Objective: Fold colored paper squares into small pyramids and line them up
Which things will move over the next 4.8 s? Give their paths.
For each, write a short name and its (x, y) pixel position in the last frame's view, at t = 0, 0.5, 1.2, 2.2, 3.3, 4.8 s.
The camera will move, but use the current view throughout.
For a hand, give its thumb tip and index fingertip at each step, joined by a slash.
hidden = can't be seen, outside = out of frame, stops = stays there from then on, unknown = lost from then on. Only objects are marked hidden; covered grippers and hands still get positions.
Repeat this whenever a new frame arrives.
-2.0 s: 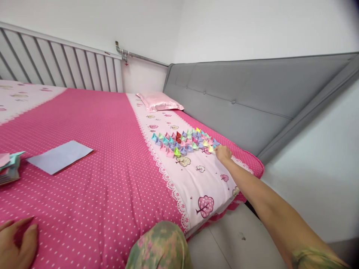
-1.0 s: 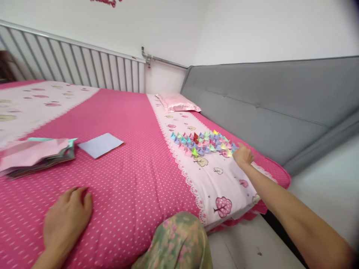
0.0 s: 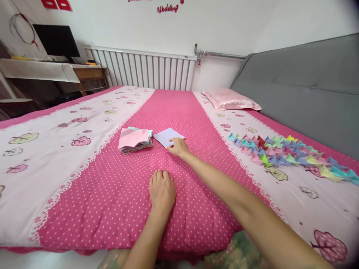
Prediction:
right hand: (167, 147)/(170, 141) (165, 148)/(168, 143) (176, 145)/(177, 139) (176, 143)/(178, 139) (175, 142)/(176, 139) (173, 140)/(174, 139)

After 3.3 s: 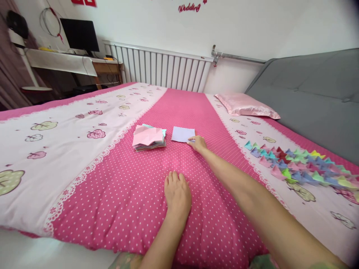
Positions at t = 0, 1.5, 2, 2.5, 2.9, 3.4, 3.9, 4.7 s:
lavender paper square: (183, 134) (183, 134) (184, 134) (185, 134) (200, 140) (209, 183) (210, 175) (204, 179)
left hand: (184, 182)/(183, 180) (184, 182)/(183, 180) (183, 182)/(183, 180) (184, 182)/(183, 180) (178, 177)/(178, 173) (193, 179)/(190, 170) (204, 191)/(203, 175) (183, 170)/(178, 159)

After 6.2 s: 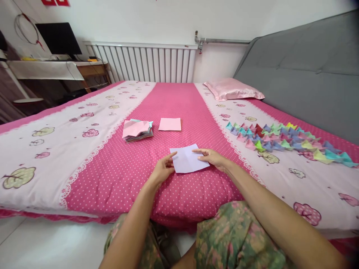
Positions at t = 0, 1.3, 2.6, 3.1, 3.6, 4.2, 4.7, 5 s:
lavender paper square: (188, 158) (188, 152) (183, 147) (181, 149) (177, 160) (180, 160) (179, 159) (181, 154)
left hand: (177, 170)/(177, 153) (175, 163)/(172, 149) (174, 159)/(174, 156) (173, 157)/(168, 149) (163, 161)/(161, 151) (187, 170)/(175, 157) (181, 169)/(169, 155) (172, 162)/(173, 151)
right hand: (198, 159)/(192, 151) (196, 152)/(194, 146) (193, 151)/(191, 147) (191, 150)/(196, 146) (188, 161)/(191, 152) (189, 161)/(191, 152) (189, 158)/(189, 150) (188, 153)/(187, 144)

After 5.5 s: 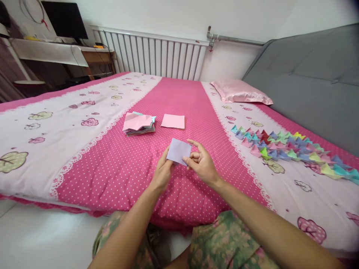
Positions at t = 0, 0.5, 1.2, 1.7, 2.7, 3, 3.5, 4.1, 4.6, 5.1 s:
lavender paper square: (179, 152) (181, 153) (186, 163) (189, 161) (191, 165) (190, 165) (187, 166) (170, 151) (173, 149) (174, 149)
left hand: (176, 155)/(177, 143) (173, 152)/(181, 149) (190, 167)/(191, 164) (192, 170)/(193, 171) (182, 171)/(188, 158) (185, 168)/(188, 156) (182, 164)/(185, 154) (165, 151)/(170, 148) (169, 152)/(177, 151) (181, 160)/(184, 157)
right hand: (185, 158)/(188, 141) (183, 159)/(189, 143) (187, 156)/(185, 157) (194, 149)/(192, 153) (191, 152)/(192, 158) (191, 152)/(192, 158) (190, 151)/(185, 159) (188, 165)/(177, 154) (184, 163)/(180, 157) (184, 159)/(183, 160)

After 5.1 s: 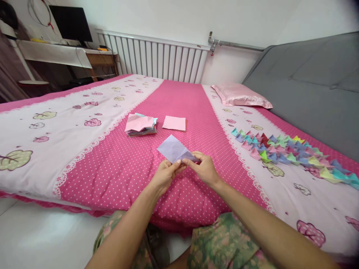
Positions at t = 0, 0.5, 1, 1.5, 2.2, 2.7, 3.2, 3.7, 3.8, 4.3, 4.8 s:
lavender paper square: (176, 150) (176, 149) (174, 148) (176, 146) (186, 155) (182, 152) (184, 151) (178, 150) (178, 149) (180, 155) (186, 162)
left hand: (183, 161)/(185, 158) (181, 159)/(184, 157) (178, 158)/(179, 163) (175, 158)/(174, 159) (174, 155)/(180, 148) (180, 160)/(180, 154) (185, 164)/(183, 154) (179, 159)/(166, 143) (176, 157)/(168, 145) (173, 153)/(173, 151) (180, 158)/(181, 155)
right hand: (185, 160)/(185, 161) (187, 158)/(189, 157) (191, 155)/(189, 154) (191, 156)/(188, 154) (191, 164)/(184, 154) (189, 161)/(185, 160) (190, 158)/(195, 154) (194, 153)/(194, 147) (194, 153)/(192, 147) (189, 159)/(186, 152) (194, 152)/(191, 151)

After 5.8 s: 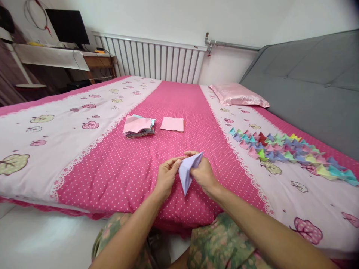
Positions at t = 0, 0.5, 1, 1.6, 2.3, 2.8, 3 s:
lavender paper square: (188, 169) (189, 168) (180, 166) (182, 169) (179, 168) stops
left hand: (182, 161)/(185, 157) (193, 172)/(184, 155) (180, 162)/(181, 153) (179, 159)/(183, 155) (182, 175)/(179, 162) (179, 181)/(174, 167) (175, 180)/(175, 169)
right hand: (183, 166)/(185, 154) (192, 160)/(188, 154) (192, 165)/(178, 156) (193, 171)/(177, 162) (188, 180)/(177, 164) (188, 184)/(181, 173) (189, 177)/(181, 172)

